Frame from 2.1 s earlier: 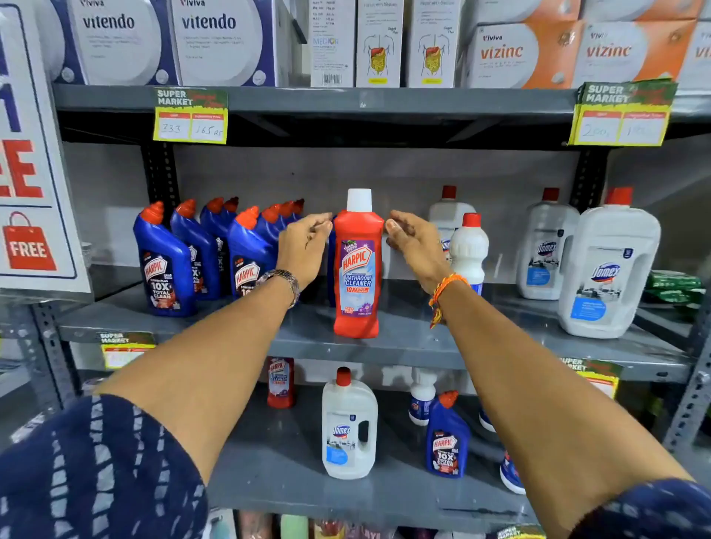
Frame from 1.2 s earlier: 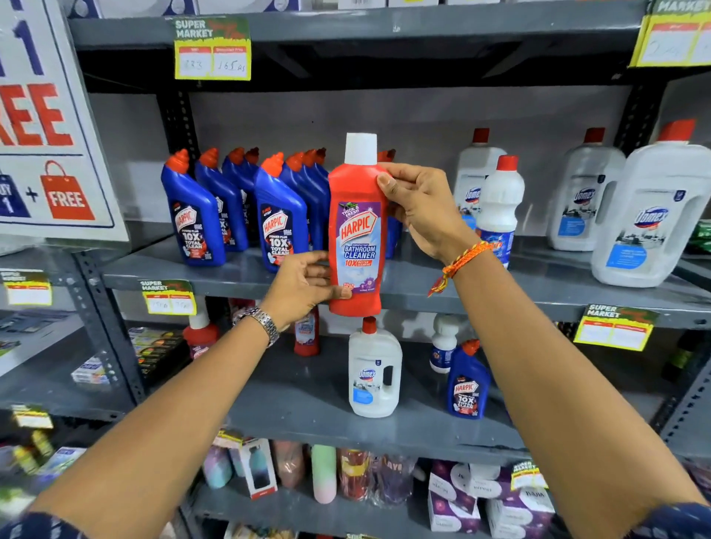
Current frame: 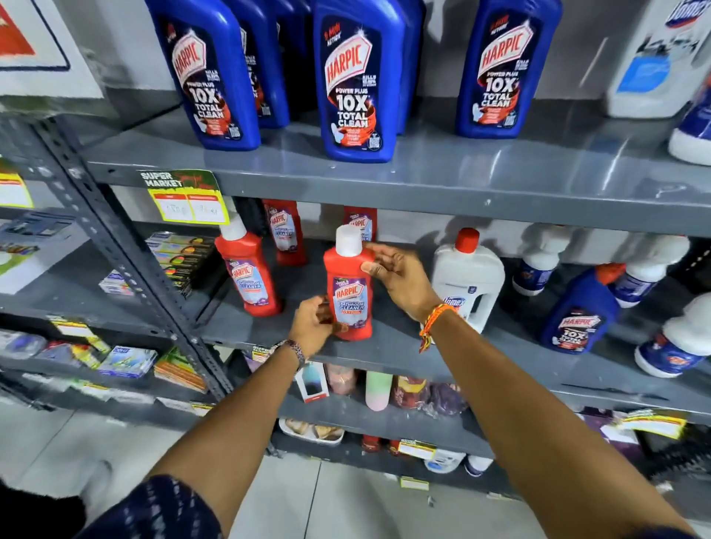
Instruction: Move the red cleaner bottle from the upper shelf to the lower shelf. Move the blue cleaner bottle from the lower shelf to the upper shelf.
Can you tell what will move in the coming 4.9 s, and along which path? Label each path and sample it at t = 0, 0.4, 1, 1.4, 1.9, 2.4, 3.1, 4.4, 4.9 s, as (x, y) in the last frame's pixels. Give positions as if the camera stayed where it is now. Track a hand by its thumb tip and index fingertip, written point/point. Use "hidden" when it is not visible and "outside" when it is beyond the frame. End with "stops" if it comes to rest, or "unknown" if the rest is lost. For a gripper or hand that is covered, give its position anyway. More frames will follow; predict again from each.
blue Harpic cleaner bottle: (581, 313) (581, 313) (581, 313) (581, 313) (581, 313) (573, 316) (595, 302) (512, 71) (498, 70)
left hand: (341, 335)/(335, 307) (340, 322)/(333, 297) (329, 324)/(320, 300) (414, 363)/(414, 346) (547, 363)/(532, 318) (545, 352)/(536, 327) (564, 362)/(564, 330) (481, 142)/(474, 77) (634, 134)/(671, 42)
right hand: (368, 270)/(368, 250) (362, 262)/(363, 243) (367, 271)/(374, 244) (499, 349)/(501, 323) (618, 319)/(627, 296) (600, 324)/(596, 300) (662, 301)/(640, 249) (568, 17)/outside outside

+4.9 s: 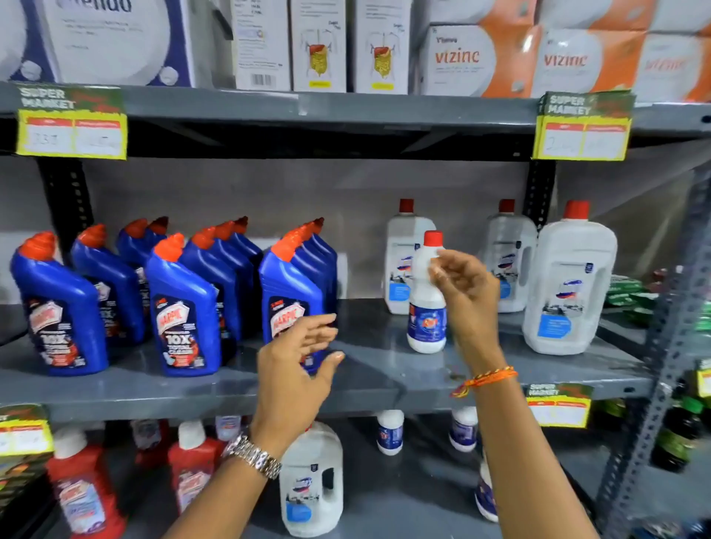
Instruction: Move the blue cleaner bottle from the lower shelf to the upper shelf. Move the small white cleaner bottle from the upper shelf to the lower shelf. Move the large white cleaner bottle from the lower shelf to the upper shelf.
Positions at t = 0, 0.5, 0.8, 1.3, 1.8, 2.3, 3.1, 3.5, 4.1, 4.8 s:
small white Rin bottle: (428, 295) (430, 293) (438, 297) (494, 430) (438, 482) (414, 470) stops
large white Domex bottle: (311, 480) (311, 480) (311, 480) (311, 480) (311, 480) (311, 480) (311, 480) (311, 480) (309, 475) (338, 476)
left hand: (339, 359)/(333, 319) (425, 349)/(410, 282) (433, 355)/(416, 290) outside/(468, 425) outside/(422, 483) (419, 524)/(406, 474) (408, 521)/(390, 472) (291, 524)/(268, 497) outside/(292, 485) outside/(308, 490)
right hand: (430, 271)/(433, 257) (425, 273)/(435, 251) (433, 277)/(440, 254) (499, 423)/(495, 368) (437, 482)/(438, 438) (416, 473)/(416, 435) (411, 479)/(412, 433) (363, 479)/(367, 445) (335, 474)/(334, 446) (380, 474)/(370, 421)

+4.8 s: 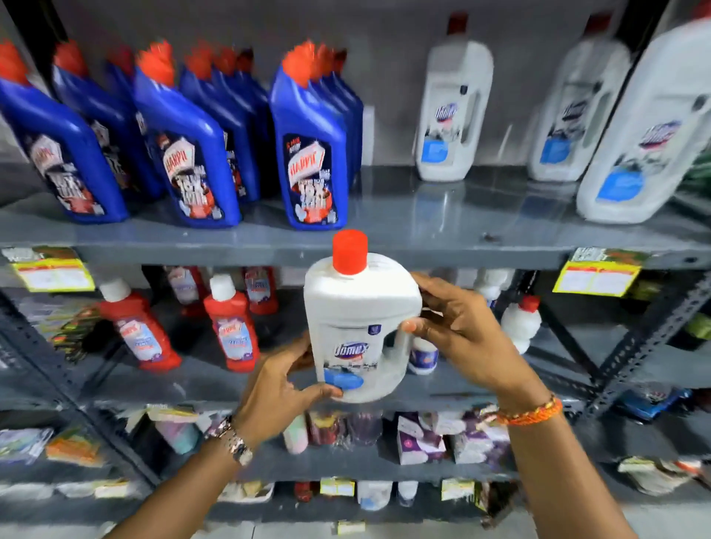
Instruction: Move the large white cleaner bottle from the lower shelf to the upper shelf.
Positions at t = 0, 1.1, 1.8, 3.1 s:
large white Domex bottle: (359, 322) (477, 138) stops
left hand: (344, 390)/(330, 335) (449, 209)/(436, 125) (448, 209)/(436, 124) (348, 224)/(270, 134)
right hand: (402, 319)/(394, 272) (524, 101)/(520, 69) (515, 131)/(509, 111) (494, 191)/(541, 153)

